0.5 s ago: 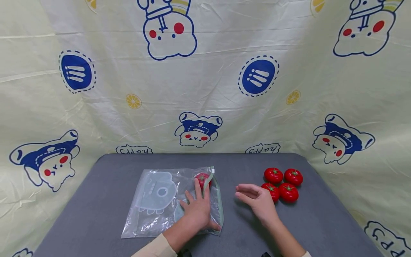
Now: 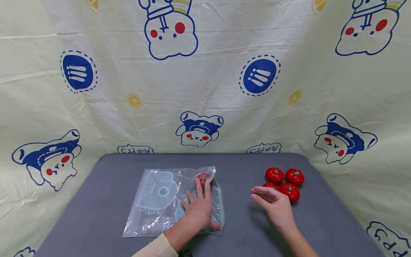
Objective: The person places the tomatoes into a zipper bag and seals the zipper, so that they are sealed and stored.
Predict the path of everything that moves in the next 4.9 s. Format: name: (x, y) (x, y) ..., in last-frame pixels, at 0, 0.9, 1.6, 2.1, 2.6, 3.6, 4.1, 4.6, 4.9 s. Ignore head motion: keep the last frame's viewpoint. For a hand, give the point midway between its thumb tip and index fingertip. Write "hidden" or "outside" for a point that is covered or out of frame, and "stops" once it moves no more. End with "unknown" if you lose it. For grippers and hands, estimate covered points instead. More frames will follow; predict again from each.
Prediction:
right hand: (259, 189) (281, 193) (293, 189) stops

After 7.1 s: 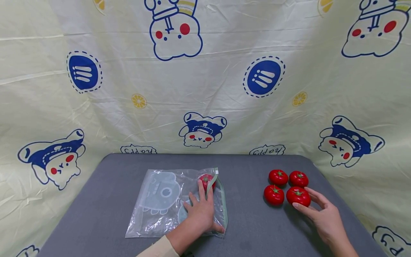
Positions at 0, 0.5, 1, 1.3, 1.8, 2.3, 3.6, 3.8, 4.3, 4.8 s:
red tomato: (298, 197) (295, 198) (291, 201) (285, 204) (275, 206) (267, 205) (245, 200) (242, 199) (237, 197) (230, 195)
right hand: (304, 192) (302, 193) (296, 195) (291, 197) (281, 199) (273, 199) (252, 195) (250, 194) (244, 193) (239, 192)

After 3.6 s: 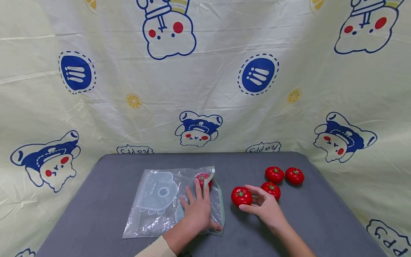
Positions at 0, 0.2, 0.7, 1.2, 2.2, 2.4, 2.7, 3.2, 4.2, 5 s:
red tomato: (203, 181) (203, 181) (203, 181) (203, 181) (203, 181) (203, 181) (201, 181) (198, 180) (194, 178) (192, 178)
red tomato: (241, 197) (238, 196) (233, 195) (227, 193) (220, 191) (218, 190) (217, 190) (215, 188) (209, 186) (206, 186)
right hand: (249, 192) (246, 192) (241, 191) (236, 189) (230, 189) (229, 188) (227, 188) (226, 187) (223, 185) (222, 186)

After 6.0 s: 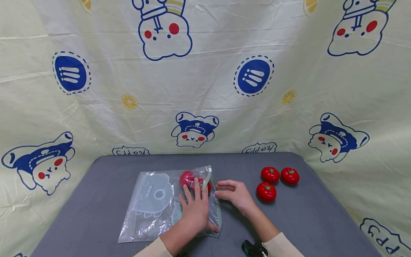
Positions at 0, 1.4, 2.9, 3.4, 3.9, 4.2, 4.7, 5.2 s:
right hand: (223, 187) (242, 190) (272, 187) (274, 185) (274, 185) (273, 186) stops

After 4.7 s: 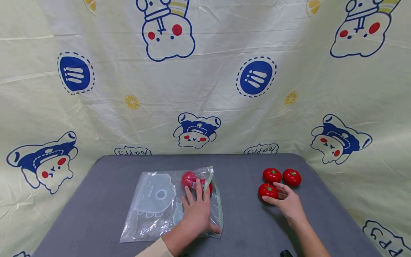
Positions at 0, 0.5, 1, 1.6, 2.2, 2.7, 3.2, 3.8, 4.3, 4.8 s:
red tomato: (268, 193) (268, 193) (268, 193) (268, 194) (264, 194) (261, 194) (256, 195) (246, 195) (239, 195) (232, 195)
right hand: (274, 188) (274, 189) (274, 190) (273, 190) (270, 191) (266, 191) (261, 191) (255, 192) (247, 192) (242, 191)

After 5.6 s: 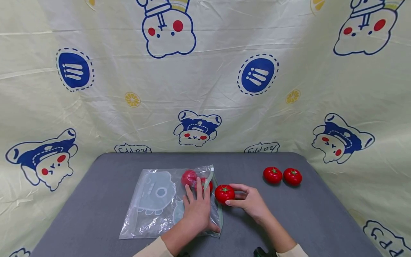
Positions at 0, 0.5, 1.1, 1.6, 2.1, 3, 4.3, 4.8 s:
red tomato: (189, 178) (189, 178) (189, 178) (186, 178) (183, 177) stops
red tomato: (204, 186) (204, 186) (204, 186) (200, 185) (197, 185) (193, 187) (186, 190) (185, 190)
red tomato: (225, 194) (221, 194) (220, 194) (218, 193) (215, 192) (212, 191) (206, 189) (205, 189)
right hand: (234, 191) (231, 191) (230, 191) (228, 190) (226, 189) (224, 189) (221, 188) (227, 189)

